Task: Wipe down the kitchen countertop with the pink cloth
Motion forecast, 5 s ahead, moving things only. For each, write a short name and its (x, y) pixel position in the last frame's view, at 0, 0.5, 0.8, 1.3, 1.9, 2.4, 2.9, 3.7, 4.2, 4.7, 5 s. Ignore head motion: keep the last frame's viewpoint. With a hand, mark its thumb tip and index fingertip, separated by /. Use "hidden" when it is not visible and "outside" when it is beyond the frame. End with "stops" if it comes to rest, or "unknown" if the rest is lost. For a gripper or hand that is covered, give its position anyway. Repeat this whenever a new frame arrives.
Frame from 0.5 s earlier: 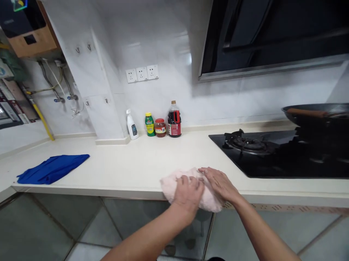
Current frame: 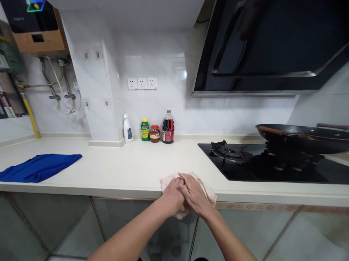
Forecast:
pink cloth: (189, 191) (178, 193) (210, 192) (237, 194) (211, 177) (235, 177) (206, 184) (186, 154) (155, 162) (199, 166) (160, 177)
left hand: (189, 206)/(192, 187) (146, 175)/(144, 176) (145, 176)/(143, 175) (149, 177)/(146, 174) (147, 177)/(145, 175) (148, 177)/(146, 175) (144, 180)/(145, 177) (146, 180)/(146, 175) (143, 177)/(144, 176) (143, 176)/(144, 176) (142, 173)/(143, 176)
right hand: (183, 185)/(180, 174) (164, 205)/(161, 184) (204, 205)/(201, 185) (224, 195)/(225, 183) (213, 174)/(211, 161) (218, 168)/(222, 164) (196, 180)/(195, 173) (175, 149)/(179, 147) (148, 161)/(148, 157) (187, 162)/(192, 158) (150, 177)/(153, 168)

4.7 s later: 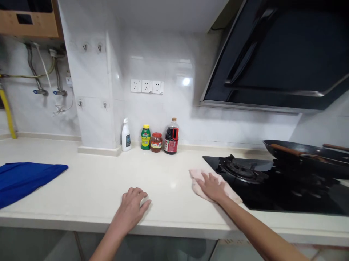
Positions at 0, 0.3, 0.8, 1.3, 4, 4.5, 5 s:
pink cloth: (212, 186) (168, 202) (223, 207) (175, 203) (177, 174) (119, 168) (94, 190)
left hand: (148, 202)/(148, 200) (146, 198)/(147, 200) (146, 198)/(146, 200) (145, 198)/(145, 192) (186, 177)/(180, 171) (128, 167)/(124, 164) (105, 193)/(101, 187)
right hand: (197, 180)/(201, 174) (156, 203)/(158, 189) (211, 203)/(209, 192) (161, 199)/(164, 188) unknown

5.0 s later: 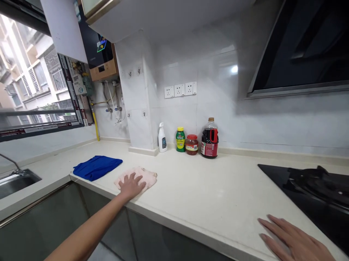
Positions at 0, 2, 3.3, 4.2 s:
pink cloth: (137, 179) (129, 194) (124, 195) outside
left hand: (144, 183)/(142, 178) (126, 209)/(134, 189) (115, 208)/(125, 192) outside

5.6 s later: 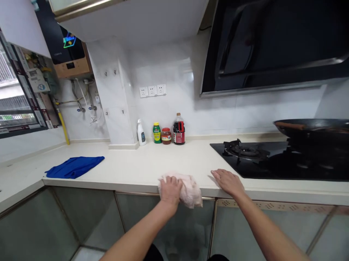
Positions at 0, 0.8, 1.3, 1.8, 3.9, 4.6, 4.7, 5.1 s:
pink cloth: (182, 190) (190, 188) (198, 186) (297, 190) (203, 187) (301, 190) (281, 189) (193, 187)
left hand: (177, 196)/(180, 181) (167, 176)/(167, 168) (164, 168)/(162, 171) (170, 173)/(166, 171) unknown
right hand: (214, 175)/(211, 174) (180, 201)/(177, 177) (196, 199)/(190, 180) (303, 203)/(294, 180) (203, 195)/(195, 179) (302, 201)/(294, 181) (281, 201)/(273, 181) (192, 198)/(185, 181)

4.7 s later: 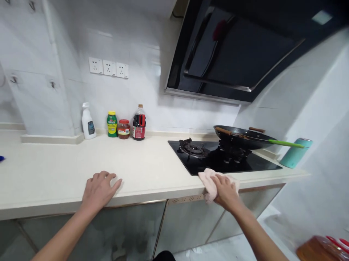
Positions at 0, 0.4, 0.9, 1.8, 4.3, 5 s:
pink cloth: (215, 184) (146, 194) (183, 190) (129, 198) (134, 203) outside
left hand: (119, 180)/(116, 177) (118, 181)/(116, 178) (117, 180)/(116, 180) (136, 210)/(137, 189) (129, 207)/(133, 198) outside
right hand: (214, 194)/(210, 178) (143, 207)/(138, 187) (187, 199)/(179, 184) (136, 209)/(127, 189) unknown

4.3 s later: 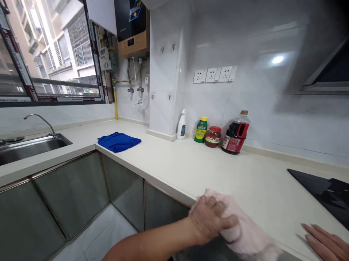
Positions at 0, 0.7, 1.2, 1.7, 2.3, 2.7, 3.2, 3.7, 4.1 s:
pink cloth: (233, 224) (140, 169) (212, 207) (287, 249) (162, 179) (160, 177) (257, 231) (246, 225) (250, 206)
left hand: (226, 224)/(233, 218) (140, 175)/(140, 162) (206, 217)/(213, 197) outside/(299, 245) (157, 185)/(161, 172) (156, 183)/(161, 171) (249, 248)/(254, 217) (215, 199)/(218, 189) (199, 178)/(196, 177)

